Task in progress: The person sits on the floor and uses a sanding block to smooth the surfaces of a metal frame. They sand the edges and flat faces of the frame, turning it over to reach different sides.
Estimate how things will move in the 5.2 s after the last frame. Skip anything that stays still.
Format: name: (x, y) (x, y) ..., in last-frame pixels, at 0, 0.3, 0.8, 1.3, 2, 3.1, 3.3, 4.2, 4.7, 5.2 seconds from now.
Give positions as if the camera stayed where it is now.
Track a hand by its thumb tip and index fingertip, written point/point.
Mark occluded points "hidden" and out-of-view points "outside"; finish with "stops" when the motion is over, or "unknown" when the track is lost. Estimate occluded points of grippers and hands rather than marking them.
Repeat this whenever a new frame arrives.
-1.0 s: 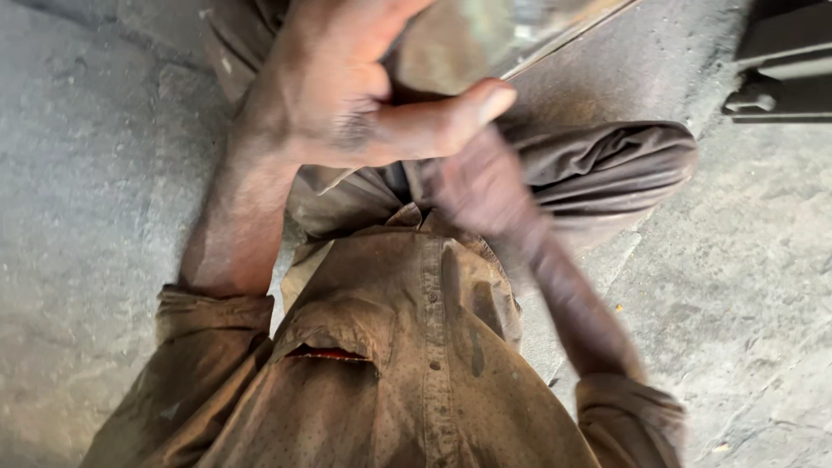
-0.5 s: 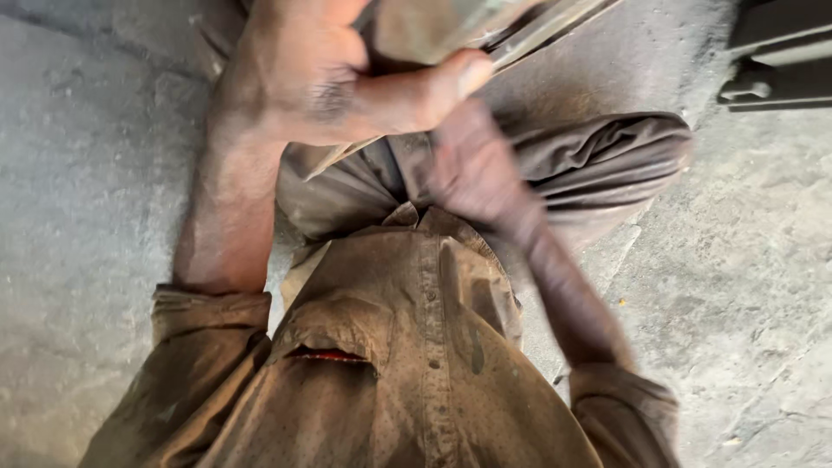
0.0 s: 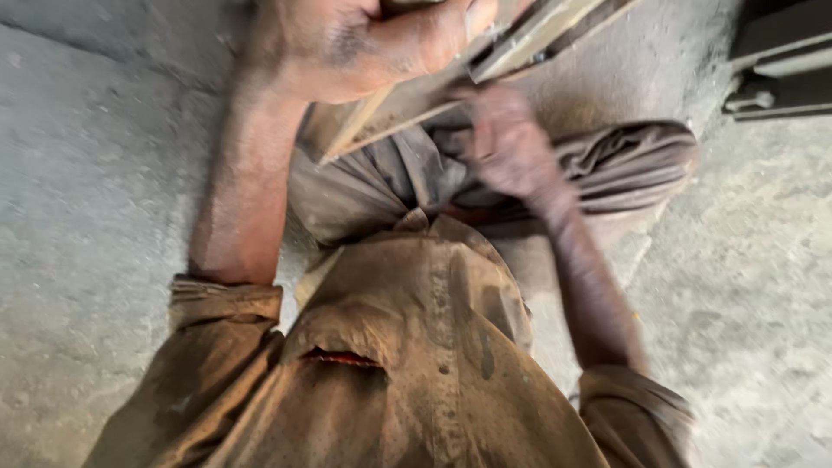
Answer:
rusty rectangular metal frame: (435, 72) (457, 49) (519, 19) (509, 9) (504, 51) (427, 28) (417, 16) (434, 44) (441, 42) (448, 41)
sanding block: (462, 101) (458, 115) (402, 134) (483, 87) (550, 50) (533, 16) (495, 59) (523, 67) (510, 83) (445, 123)
left hand: (452, 30)/(447, 25) (478, 20)/(453, 24) (484, 59)/outside (491, 53)/outside (416, 83)/outside (312, 37)/outside (306, 25)/outside (391, 25)/outside unknown
right hand: (459, 138)/(457, 95) (475, 156)/(463, 112) (422, 103)/(422, 88) (447, 102)/(445, 82) (579, 51)/(575, 26) (528, 50)/(543, 15) (519, 66)/(510, 46) (529, 109)/(542, 67) (515, 132)/(507, 88) (486, 153)/(465, 115)

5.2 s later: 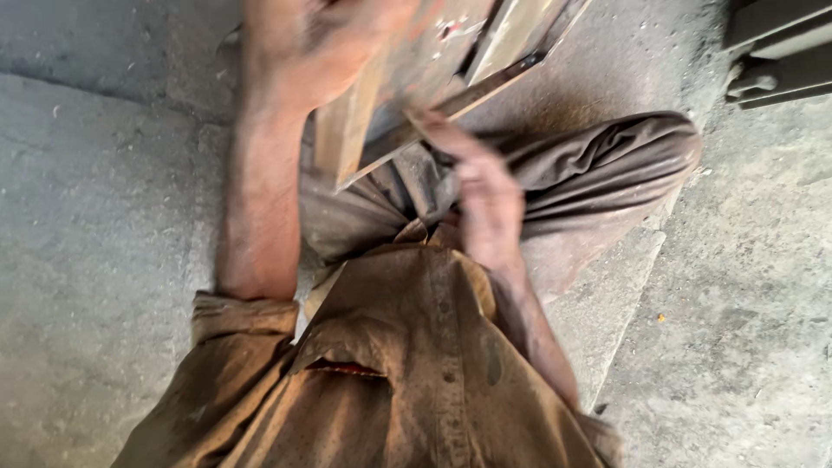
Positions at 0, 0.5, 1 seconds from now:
rusty rectangular metal frame: (429, 52) (407, 49) (407, 37)
sanding block: (435, 130) (529, 46) hidden
left hand: (402, 9)/(381, 22) (314, 30)/outside (303, 89)/outside
right hand: (477, 155)/(454, 121) (534, 60)/(546, 35) outside

